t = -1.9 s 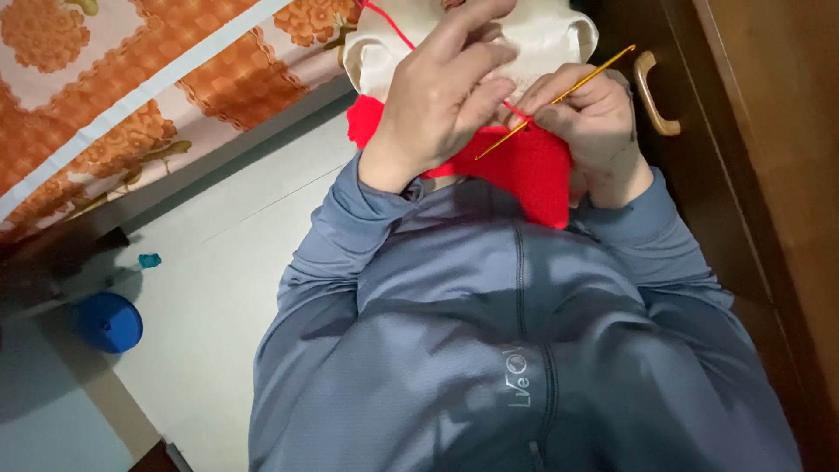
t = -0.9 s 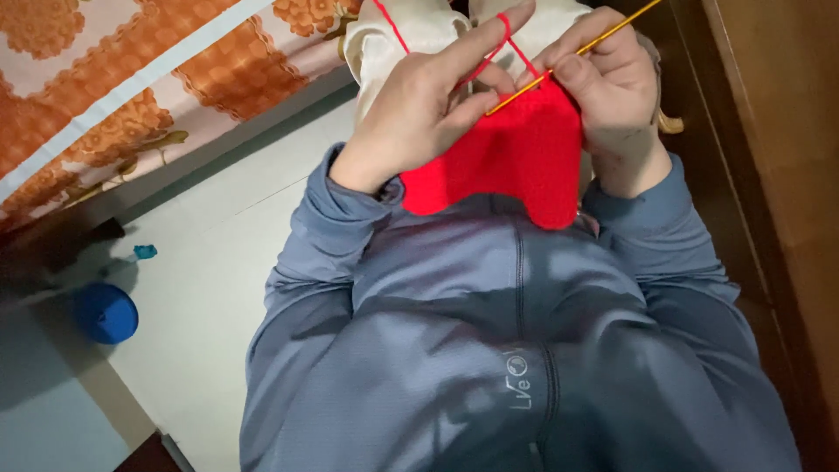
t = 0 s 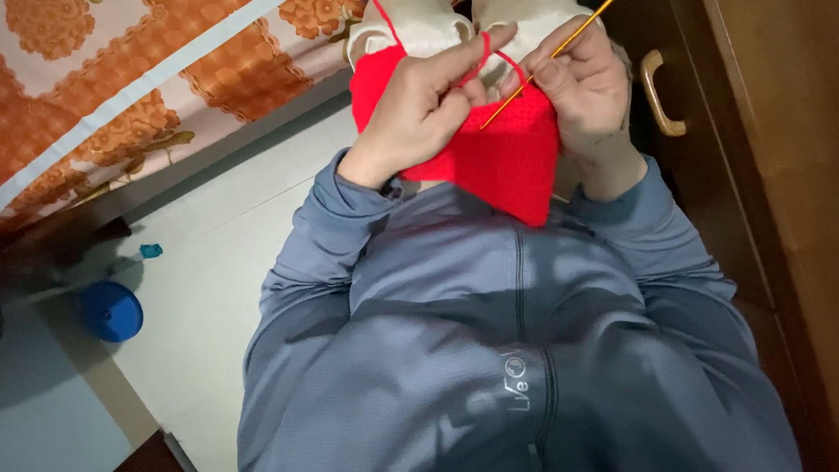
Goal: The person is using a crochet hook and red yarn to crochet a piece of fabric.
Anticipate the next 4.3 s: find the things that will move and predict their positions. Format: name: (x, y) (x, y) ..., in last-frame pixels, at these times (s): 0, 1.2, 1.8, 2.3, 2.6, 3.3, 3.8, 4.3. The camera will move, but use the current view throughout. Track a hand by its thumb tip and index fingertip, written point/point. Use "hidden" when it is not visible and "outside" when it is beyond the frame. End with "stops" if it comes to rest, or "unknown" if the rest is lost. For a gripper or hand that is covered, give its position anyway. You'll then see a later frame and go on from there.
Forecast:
gold crochet hook: (551, 58) (577, 66) (589, 51) (580, 84) (575, 79) (594, 81) (588, 53) (586, 50)
red crocheted fabric with yarn: (488, 151) (495, 157) (495, 159) (497, 162) (495, 167) (497, 165) (497, 149) (497, 157)
left hand: (464, 94)/(510, 30) (494, 113)/(487, 13) (479, 125)/(488, 3) (487, 125)/outside (484, 132)/outside (490, 118)/outside (491, 104)/(479, 11) (476, 125)/outside
right hand: (537, 65)/(536, 61) (542, 82)/(543, 71) (558, 61)/(559, 53) (541, 96)/(547, 80) (546, 89)/(545, 82) (552, 103)/(548, 86) (533, 84)/(533, 72) (548, 74)/(550, 60)

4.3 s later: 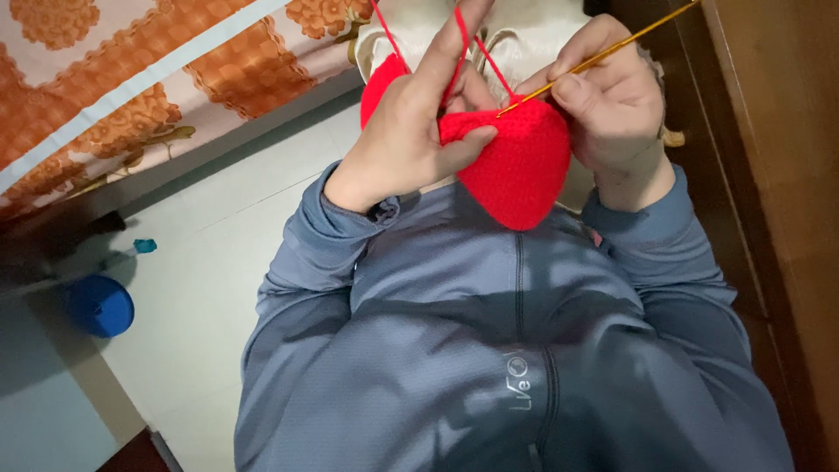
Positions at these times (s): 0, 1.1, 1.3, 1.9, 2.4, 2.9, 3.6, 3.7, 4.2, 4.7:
gold crochet hook: (596, 58) (632, 71) (625, 98) (562, 133) (633, 93) (593, 121) (583, 62) (604, 63) (654, 72) (667, 54)
red crocheted fabric with yarn: (505, 160) (510, 155) (507, 148) (483, 158) (491, 142) (506, 128) (517, 136) (517, 139) (498, 155) (474, 166)
left hand: (485, 128)/(479, 0) (483, 119)/(478, 8) (485, 104)/(488, 16) (497, 98)/outside (481, 90)/outside (505, 99)/(522, 26) (517, 79)/(497, 7) (512, 81)/outside (508, 102)/outside (497, 116)/(527, 33)
right hand: (558, 80)/(560, 67) (569, 85)/(575, 76) (549, 100)/(536, 94) (538, 104)/(525, 97) (584, 99)/(593, 79) (545, 91)/(554, 86) (589, 56)/(583, 37) (591, 61)/(585, 44) (588, 75)/(581, 69) (612, 72)/(594, 77)

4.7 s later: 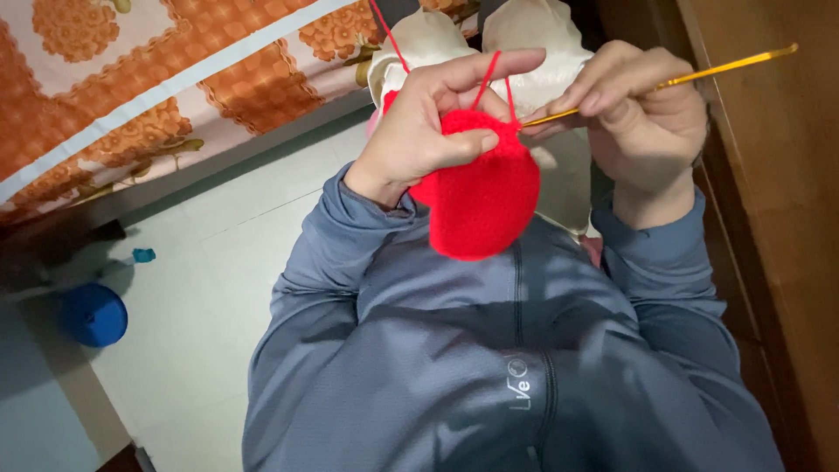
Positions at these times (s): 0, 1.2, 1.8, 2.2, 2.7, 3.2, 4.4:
gold crochet hook: (658, 87) (611, 82) (640, 91) (619, 136) (581, 143) (640, 92) (598, 69)
red crocheted fabric with yarn: (478, 184) (499, 170) (501, 166) (503, 152) (498, 173) (495, 158) (512, 147)
left hand: (501, 138)/(530, 64) (495, 116)/(522, 45) (486, 113)/(520, 45) (495, 113)/(523, 53) (512, 104)/(525, 35) (485, 108)/(518, 64) (519, 97)/(507, 29)
right hand: (608, 102)/(591, 105) (585, 92)/(572, 84) (592, 98)/(581, 86) (560, 115)/(546, 109) (547, 123)/(554, 109) (612, 88)/(602, 88) (590, 69)/(585, 45)

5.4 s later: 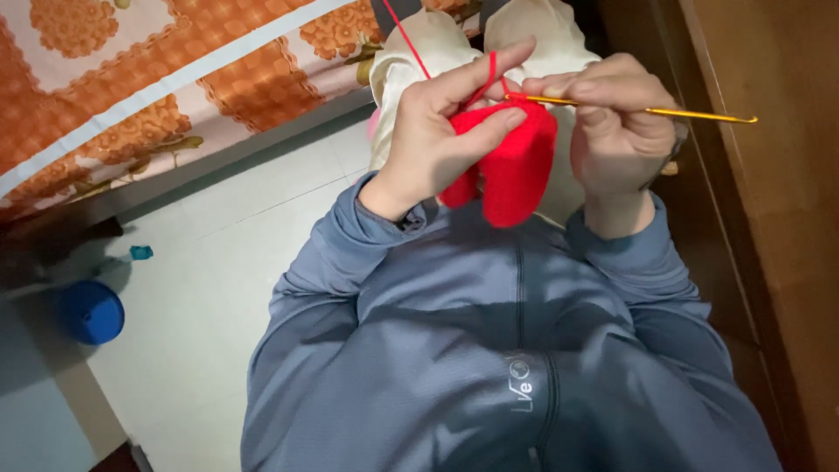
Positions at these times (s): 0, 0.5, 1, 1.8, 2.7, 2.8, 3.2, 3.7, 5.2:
gold crochet hook: (632, 109) (663, 79) (612, 100) (619, 70) (568, 149) (595, 140) (640, 91) (613, 102) (644, 95)
red crocheted fabric with yarn: (507, 161) (487, 178) (506, 153) (482, 164) (498, 172) (498, 176) (488, 158) (512, 157) (486, 171)
left hand: (522, 113)/(523, 45) (498, 129)/(537, 81) (525, 106)/(537, 51) (489, 104)/(516, 51) (508, 108)/(517, 41) (508, 109)/(523, 42) (486, 101)/(512, 64) (509, 118)/(527, 49) (495, 120)/(528, 51)
right hand: (589, 103)/(576, 94) (613, 87)/(600, 84) (564, 100)/(555, 91) (584, 77)/(573, 70) (532, 132)/(541, 108) (558, 127)/(559, 115) (607, 91)/(593, 89) (588, 98)/(576, 86) (604, 93)/(587, 86)

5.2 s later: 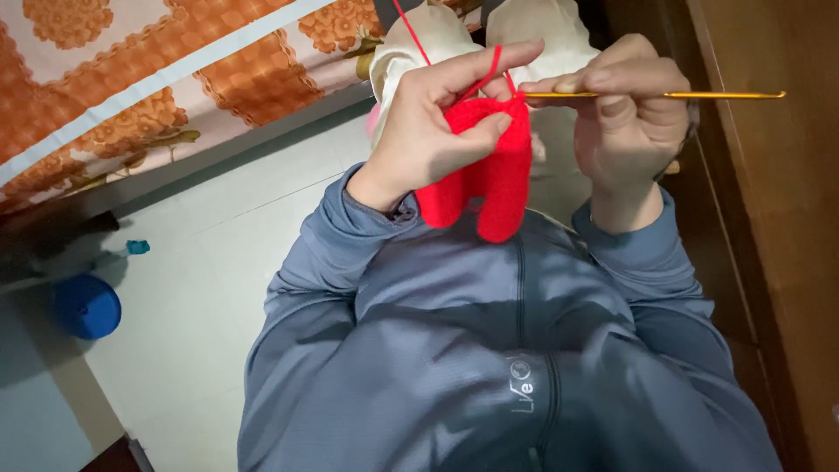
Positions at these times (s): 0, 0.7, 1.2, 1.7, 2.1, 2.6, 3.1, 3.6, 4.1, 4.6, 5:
gold crochet hook: (652, 94) (660, 88) (608, 105) (620, 73) (615, 68) (630, 66) (623, 97) (624, 26) (645, 24) (630, 86) (588, 145)
red crocheted fabric with yarn: (488, 170) (479, 177) (515, 155) (500, 167) (486, 177) (480, 174) (489, 145) (512, 152) (519, 146) (518, 130) (500, 161)
left hand: (498, 118)/(533, 48) (476, 131)/(535, 77) (528, 113)/(550, 50) (493, 116)/(528, 57) (479, 120)/(529, 60) (481, 114)/(528, 60) (471, 96)/(532, 44) (492, 89)/(538, 33) (495, 90)/(547, 35) (497, 84)/(548, 35) (534, 108)/(528, 23)
right hand: (611, 92)/(593, 85) (611, 89)/(592, 92) (565, 104)/(557, 93) (588, 78)/(583, 65) (587, 75)/(578, 56) (585, 79)/(577, 60) (556, 86)/(538, 84) (605, 38)/(589, 24) (609, 40)/(595, 27) (569, 76)/(547, 67) (554, 117)/(554, 111)

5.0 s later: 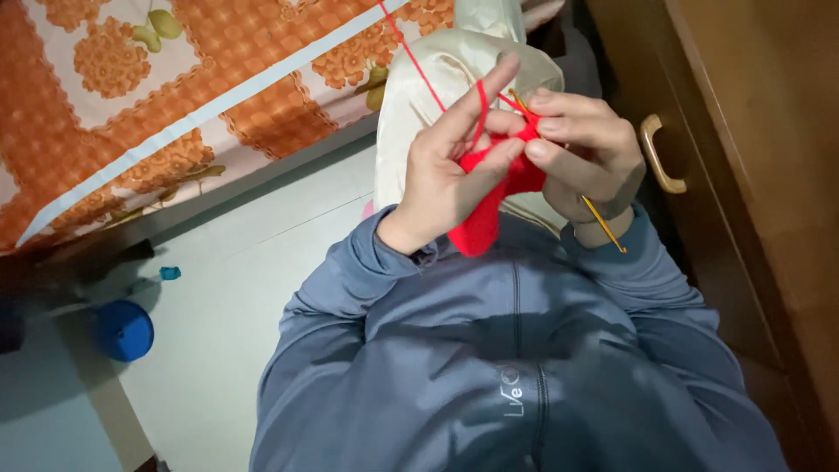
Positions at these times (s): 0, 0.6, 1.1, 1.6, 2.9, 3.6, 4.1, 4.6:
gold crochet hook: (569, 173) (624, 164) (581, 98) (578, 152) (563, 111) (596, 129) (603, 150) (597, 152)
red crocheted fabric with yarn: (488, 190) (489, 183) (486, 183) (489, 183) (485, 176) (471, 188) (468, 202) (469, 193)
left hand: (516, 141)/(504, 67) (491, 125)/(513, 87) (494, 127)/(521, 95) (510, 145)/(524, 90) (489, 137)/(480, 63) (447, 156)/(488, 70) (446, 158)/(504, 91) (483, 146)/(495, 78)
right hand: (536, 148)/(534, 144) (595, 151)/(578, 142) (576, 99)/(565, 96) (545, 140)/(533, 133) (544, 108)/(532, 97) (565, 130)/(538, 118) (567, 146)/(534, 140) (553, 144)/(532, 137)

